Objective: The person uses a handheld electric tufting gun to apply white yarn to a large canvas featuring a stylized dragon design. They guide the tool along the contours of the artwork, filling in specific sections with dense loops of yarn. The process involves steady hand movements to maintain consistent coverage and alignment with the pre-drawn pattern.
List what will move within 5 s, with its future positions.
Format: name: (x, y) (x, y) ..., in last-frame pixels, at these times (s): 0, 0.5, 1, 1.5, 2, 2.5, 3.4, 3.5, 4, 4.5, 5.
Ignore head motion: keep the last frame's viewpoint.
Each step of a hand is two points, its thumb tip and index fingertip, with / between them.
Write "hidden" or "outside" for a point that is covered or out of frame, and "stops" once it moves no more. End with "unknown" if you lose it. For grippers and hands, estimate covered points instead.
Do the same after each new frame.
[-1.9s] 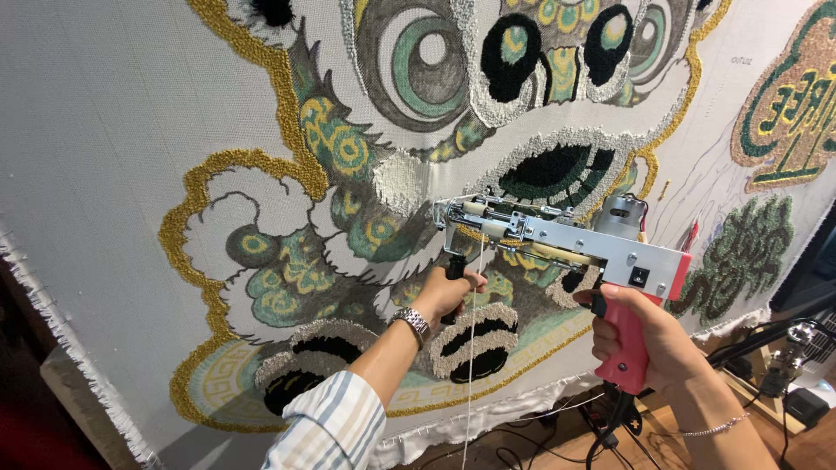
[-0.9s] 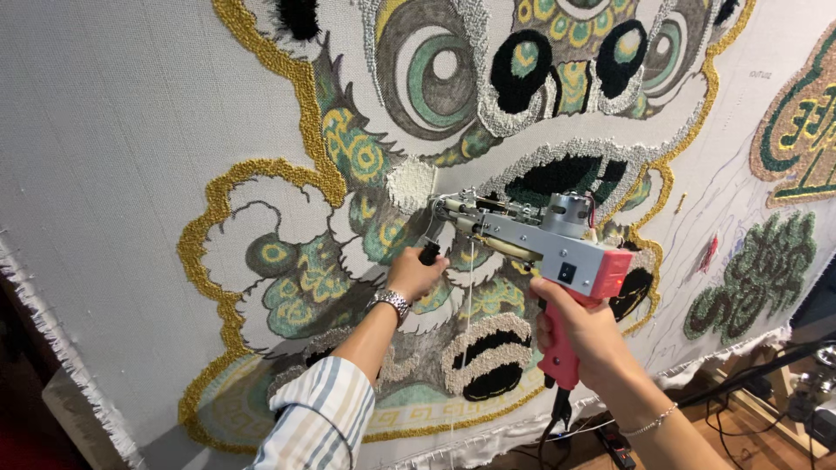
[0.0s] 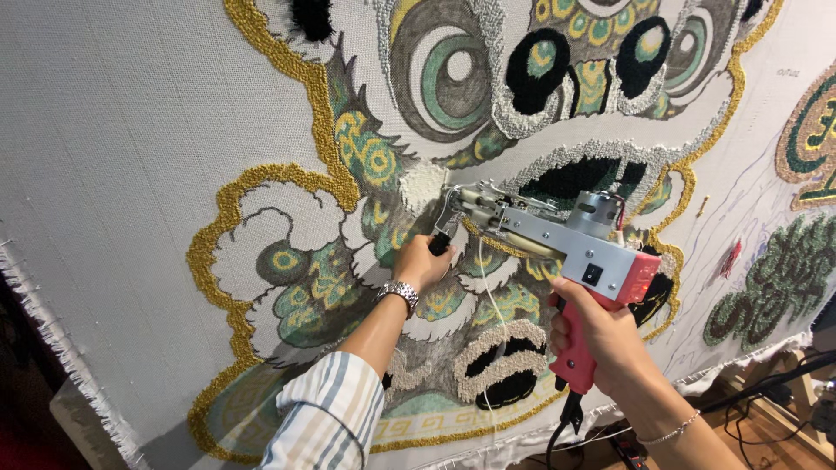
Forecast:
pink and silver tufting gun: (558, 244) (564, 230) (571, 223) (590, 227) (644, 254) (619, 274) (612, 276) (611, 274) (622, 278) (616, 274) (613, 273)
left hand: (454, 249)/(441, 253) (454, 236)/(439, 237) (457, 228)/(441, 230) (499, 235)/(491, 236) (535, 263)/(532, 265) (518, 286)/(518, 293) (509, 295)/(508, 300) (509, 292)/(506, 299) (512, 296)/(509, 302) (507, 291)/(498, 298) (509, 292)/(495, 297)
right hand: (556, 283)/(556, 301) (562, 270)/(557, 287) (569, 263)/(566, 281) (608, 273)/(580, 281) (678, 307)/(631, 306) (650, 322)/(611, 324) (638, 319)/(602, 328) (637, 319)/(602, 329) (651, 326)/(613, 335) (639, 315)/(606, 326) (637, 315)/(604, 328)

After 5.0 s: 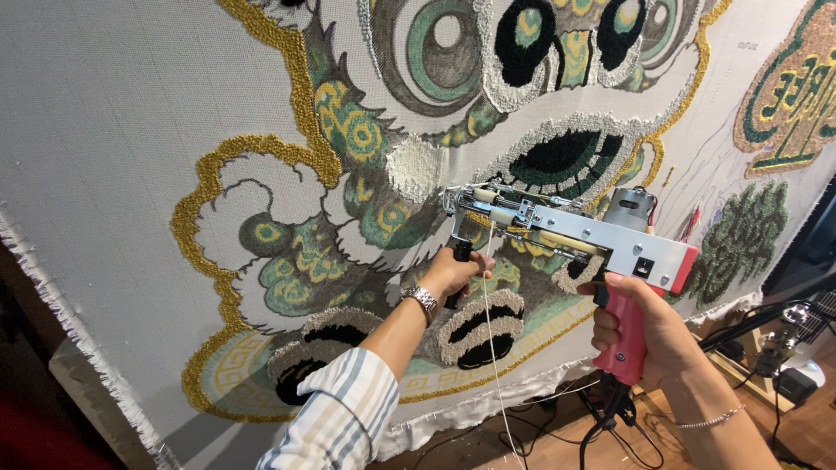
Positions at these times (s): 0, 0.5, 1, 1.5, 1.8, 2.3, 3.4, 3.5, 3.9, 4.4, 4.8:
pink and silver tufting gun: (592, 239) (583, 229) (549, 222) (550, 219) (552, 218) (555, 209) (555, 193) (556, 191) (577, 202) (637, 221) (613, 241)
left hand: (491, 261)/(477, 266) (485, 255)/(470, 258) (442, 237)/(429, 238) (436, 223)/(423, 222) (438, 219)/(425, 216) (438, 211)/(425, 209) (439, 190)/(430, 194) (439, 191)/(431, 193) (485, 207)/(473, 211) (525, 227)/(526, 234) (514, 254)/(513, 258)
right hand: (613, 278)/(582, 291) (598, 269)/(572, 285) (552, 259)/(546, 275) (550, 255)/(547, 274) (551, 254)/(546, 270) (552, 244)/(547, 265) (553, 232)/(553, 249) (555, 231)/(553, 250) (590, 247)/(568, 253) (666, 274)/(620, 275) (641, 288)/(605, 293)

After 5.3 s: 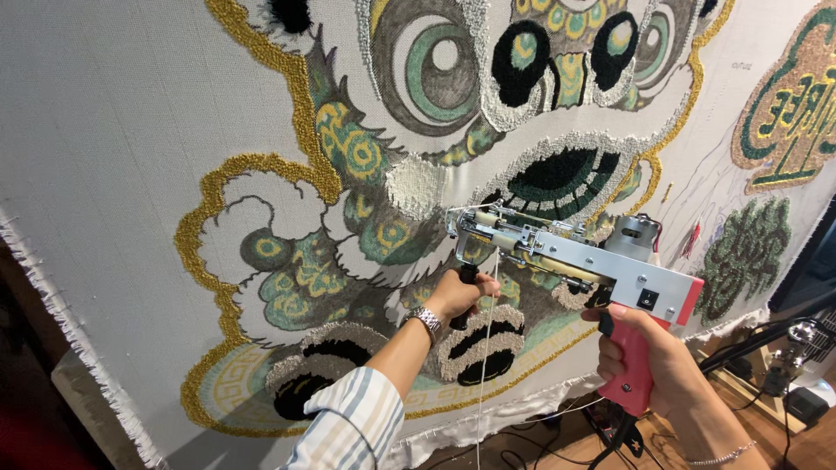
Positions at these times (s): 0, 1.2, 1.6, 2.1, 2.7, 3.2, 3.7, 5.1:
pink and silver tufting gun: (593, 265) (566, 258) (529, 259) (538, 252) (541, 248) (541, 244) (540, 238) (609, 247)
left hand: (497, 285)/(495, 289) (477, 273)/(471, 278) (457, 264)/(452, 269) (450, 258)/(435, 266) (456, 253)/(439, 267) (457, 242)/(438, 252) (456, 236)/(444, 248) (520, 249)/(517, 249)
right hand: (618, 309)/(587, 318) (575, 298)/(555, 308) (529, 299)/(534, 310) (534, 286)/(526, 304) (538, 284)/(529, 302) (535, 281)/(532, 299) (536, 276)/(532, 292) (635, 298)/(596, 305)

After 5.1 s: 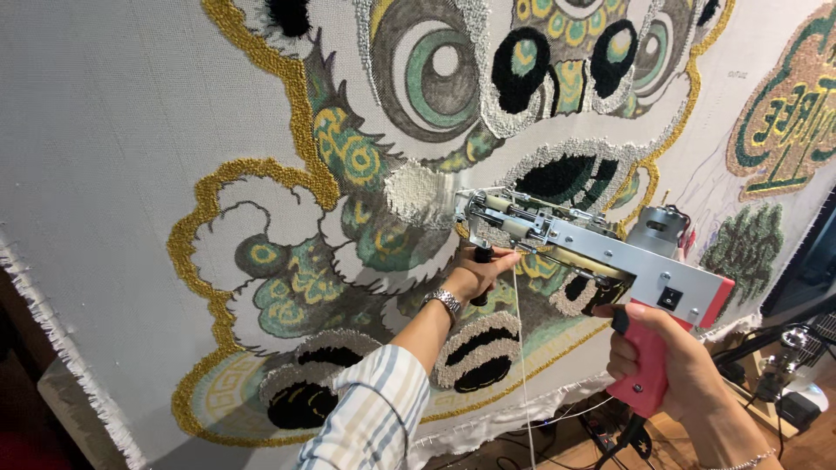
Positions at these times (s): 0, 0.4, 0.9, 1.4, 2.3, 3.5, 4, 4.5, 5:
pink and silver tufting gun: (607, 257) (605, 272) (589, 283) (582, 278) (534, 270) (544, 259) (544, 252) (550, 244) (552, 233)
left hand: (518, 258)/(516, 258) (513, 278)/(511, 281) (497, 298)/(495, 303) (486, 297)/(480, 300) (451, 278)/(444, 287) (459, 253)/(449, 267) (461, 250)/(450, 263) (463, 241)/(452, 257) (463, 232)/(454, 249)
right hand: (635, 308)/(596, 314) (634, 321)/(600, 330) (613, 328)/(582, 340) (599, 319)/(570, 333) (529, 306)/(517, 320) (542, 296)/(534, 311) (541, 291)/(537, 306) (546, 282)/(544, 299) (549, 271)/(545, 289)

